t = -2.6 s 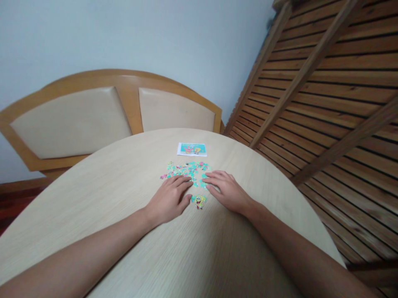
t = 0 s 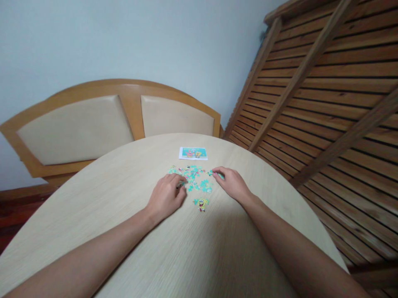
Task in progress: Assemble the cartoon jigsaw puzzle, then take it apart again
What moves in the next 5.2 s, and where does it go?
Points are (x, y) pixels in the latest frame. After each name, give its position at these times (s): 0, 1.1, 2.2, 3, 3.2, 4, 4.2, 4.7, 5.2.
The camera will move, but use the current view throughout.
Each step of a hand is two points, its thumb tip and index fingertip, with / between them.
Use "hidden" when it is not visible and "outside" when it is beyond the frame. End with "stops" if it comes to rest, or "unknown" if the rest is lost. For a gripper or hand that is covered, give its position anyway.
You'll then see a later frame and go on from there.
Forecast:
joined yellow cartoon puzzle section: (201, 204) (203, 203) (202, 194) (201, 205) stops
turquoise jigsaw piece: hidden hidden hidden hidden (213, 182) (203, 192) (204, 198) (208, 207) (208, 204)
left hand: (183, 188)/(186, 183) (197, 211)/(205, 208) (195, 207)/(204, 198) (196, 209)/(202, 209) (196, 206)/(201, 207) (194, 203)/(200, 202) (194, 203)/(200, 203) (195, 205)/(202, 203) (195, 208)/(202, 208)
right hand: (215, 175)/(211, 172) (211, 180)/(208, 175) (212, 182)/(209, 179) (213, 184)/(212, 179) (213, 184)/(213, 180) (206, 194)/(201, 193) (206, 198)/(202, 199) (207, 202)/(203, 204) (209, 200)/(206, 200)

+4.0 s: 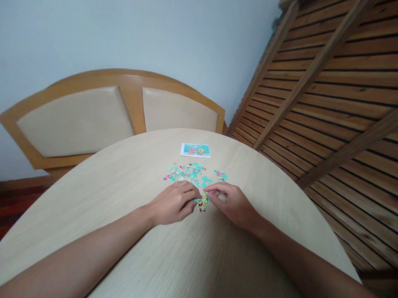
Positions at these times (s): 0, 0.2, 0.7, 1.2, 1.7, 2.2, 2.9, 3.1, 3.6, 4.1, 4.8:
turquoise jigsaw piece: (205, 192) (206, 198) (209, 208) (210, 205) (210, 204) (208, 210) (207, 212) (207, 212) (207, 213) (207, 212) (212, 210)
left hand: (195, 203)/(202, 202) (196, 203)/(202, 203) (196, 206)/(204, 204) (196, 208)/(204, 209) (196, 208)/(204, 209) (195, 207)/(204, 208) (197, 208)/(202, 208) (197, 207)/(201, 208) (198, 215)/(208, 213) (198, 214)/(207, 213) (197, 210)/(206, 213)
right hand: (208, 194)/(203, 193) (208, 199)/(204, 200) (209, 203)/(205, 204) (212, 201)/(208, 200) (214, 208)/(211, 201) (209, 216)/(207, 207) (206, 219)/(203, 213) (208, 212)/(206, 212) (222, 187)/(219, 177) (223, 186)/(219, 181) (224, 186)/(220, 184)

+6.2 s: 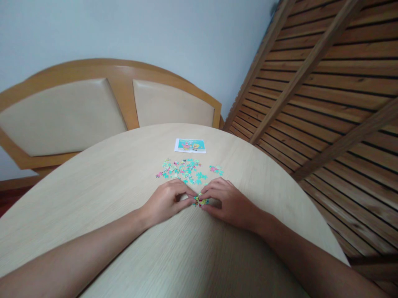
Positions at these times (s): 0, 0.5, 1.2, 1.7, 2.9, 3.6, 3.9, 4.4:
left hand: (195, 200)/(197, 199) (198, 203)/(197, 203) (198, 209)/(199, 207) (198, 211)/(198, 210) (187, 192)/(189, 187) (181, 181)/(182, 177) (182, 182)/(184, 181) (182, 184)/(186, 181)
right hand: (202, 208)/(199, 202) (201, 208)/(199, 202) (201, 208)/(199, 203) (200, 209)/(198, 204) (206, 196)/(203, 186) (211, 189)/(208, 181) (206, 196)/(204, 187) (202, 207)/(199, 198)

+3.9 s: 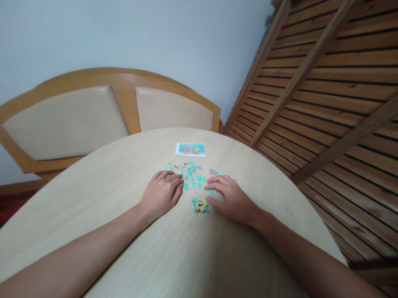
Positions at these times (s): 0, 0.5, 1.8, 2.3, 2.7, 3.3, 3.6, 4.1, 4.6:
joined yellow cartoon puzzle section: (200, 204) (200, 204) (201, 203) (201, 203) (201, 203) (201, 203) (202, 204) (203, 205) (206, 210)
turquoise jigsaw piece: hidden hidden (207, 193) (208, 202) (207, 205) (206, 206) (210, 206) (211, 210) (213, 214)
left hand: (183, 185)/(184, 184) (183, 187)/(187, 184) (197, 204)/(203, 203) (197, 213)/(204, 213) (197, 213)/(204, 213) (197, 214)/(204, 213) (197, 214)/(203, 212) (197, 217)/(205, 215) (198, 221)/(207, 219)
right hand: (207, 198)/(205, 190) (203, 210)/(200, 201) (211, 193)/(212, 194) (213, 202)/(211, 203) (212, 205)/(208, 204) (210, 207)/(208, 207) (213, 196)/(212, 199) (217, 183)/(212, 172) (214, 186)/(210, 178)

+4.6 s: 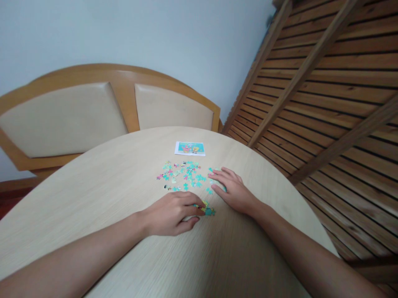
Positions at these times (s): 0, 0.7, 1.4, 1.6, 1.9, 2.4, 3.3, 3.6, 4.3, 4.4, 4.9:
left hand: (197, 220)/(206, 218) (191, 198)/(196, 194) (180, 178)/(181, 170) (182, 180)/(185, 173) (189, 189)/(193, 183) (181, 185)/(182, 175) (186, 190)/(188, 180) (183, 186)/(186, 180) (183, 185)/(183, 173) (185, 187)/(185, 173) (185, 185)/(186, 176)
right hand: (213, 186)/(209, 177) (210, 191)/(204, 181) (207, 177)/(207, 167) (209, 173)/(206, 167) (201, 186)/(194, 176) (206, 179)/(201, 175) (202, 183)/(194, 174) (200, 190)/(191, 182) (212, 170)/(205, 167) (208, 174)/(201, 169) (206, 176)/(200, 171)

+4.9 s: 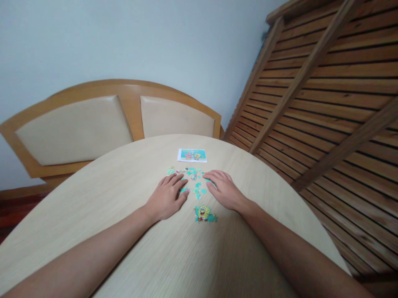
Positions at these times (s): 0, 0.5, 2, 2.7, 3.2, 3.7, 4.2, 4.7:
turquoise jigsaw piece: hidden (198, 169) (201, 202) (199, 217) (200, 219) (199, 220) stops
left hand: (187, 192)/(188, 182) (188, 193)/(189, 182) (194, 215)/(202, 210) (194, 215)/(200, 211) stops
right hand: (208, 182)/(202, 178) (200, 168)/(196, 170) (204, 199)/(201, 200) (203, 216)/(200, 215) (203, 225)/(202, 218) (201, 225)/(201, 221) (198, 228)/(200, 224) (202, 227)/(202, 221)

